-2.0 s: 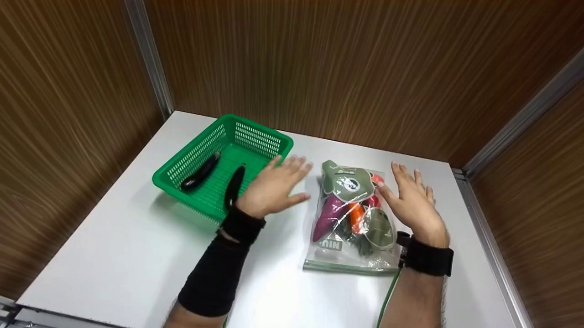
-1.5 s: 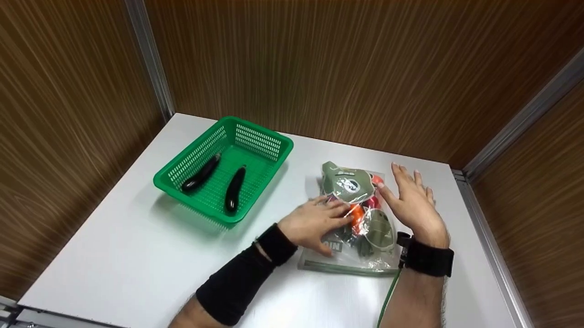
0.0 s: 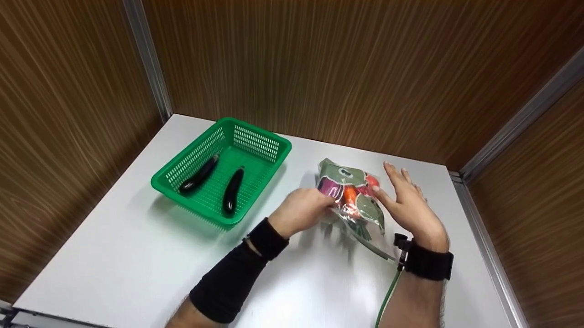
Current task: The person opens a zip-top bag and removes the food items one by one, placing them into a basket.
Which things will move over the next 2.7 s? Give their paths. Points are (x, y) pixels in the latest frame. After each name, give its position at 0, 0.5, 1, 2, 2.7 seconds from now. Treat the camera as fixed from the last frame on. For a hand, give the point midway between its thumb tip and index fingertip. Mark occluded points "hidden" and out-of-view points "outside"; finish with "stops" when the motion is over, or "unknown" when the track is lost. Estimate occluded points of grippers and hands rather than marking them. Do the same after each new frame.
clear zip-top bag with green print: (352, 202) (336, 194) (325, 191) (308, 204) (321, 191)
orange carrot with green top: (350, 198) (335, 190) (325, 185) hidden (316, 181)
purple sweet potato: (329, 190) (306, 199) (293, 193) hidden hidden
left hand: (341, 207) (317, 172) (307, 165) (342, 189) (312, 169)
right hand: (383, 175) (377, 171) (376, 187) (341, 193) (374, 179)

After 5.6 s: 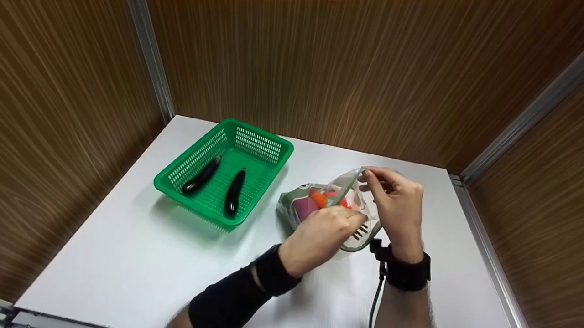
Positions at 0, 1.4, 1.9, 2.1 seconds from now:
clear zip-top bag with green print: (330, 202) (343, 194) (344, 201) (343, 202)
orange carrot with green top: (319, 199) (339, 187) (334, 185) (314, 170)
left hand: (359, 220) (342, 196) (336, 184) (313, 167)

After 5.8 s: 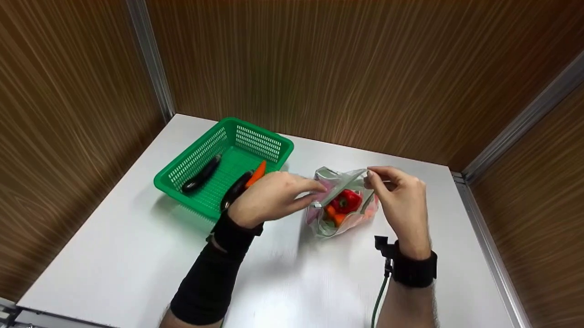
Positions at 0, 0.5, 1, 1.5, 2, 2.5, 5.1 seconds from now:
clear zip-top bag with green print: (342, 201) (342, 201) (343, 202) (343, 202) (343, 202) (343, 202) (325, 197)
left hand: (325, 195) (336, 208) (336, 210) (334, 211) (334, 212) (333, 210) (328, 215)
right hand: (372, 170) (370, 172) (370, 172) (368, 173) (366, 173) (369, 172) (334, 184)

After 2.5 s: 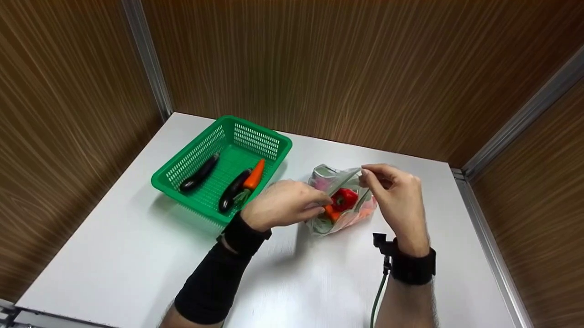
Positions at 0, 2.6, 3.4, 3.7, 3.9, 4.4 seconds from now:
clear zip-top bag with green print: (341, 200) (323, 195) (330, 194) (330, 195) (330, 195) hidden
left hand: (331, 208) (326, 212) (344, 208) (342, 206) (344, 201) unknown
right hand: (367, 170) (332, 182) (351, 173) stops

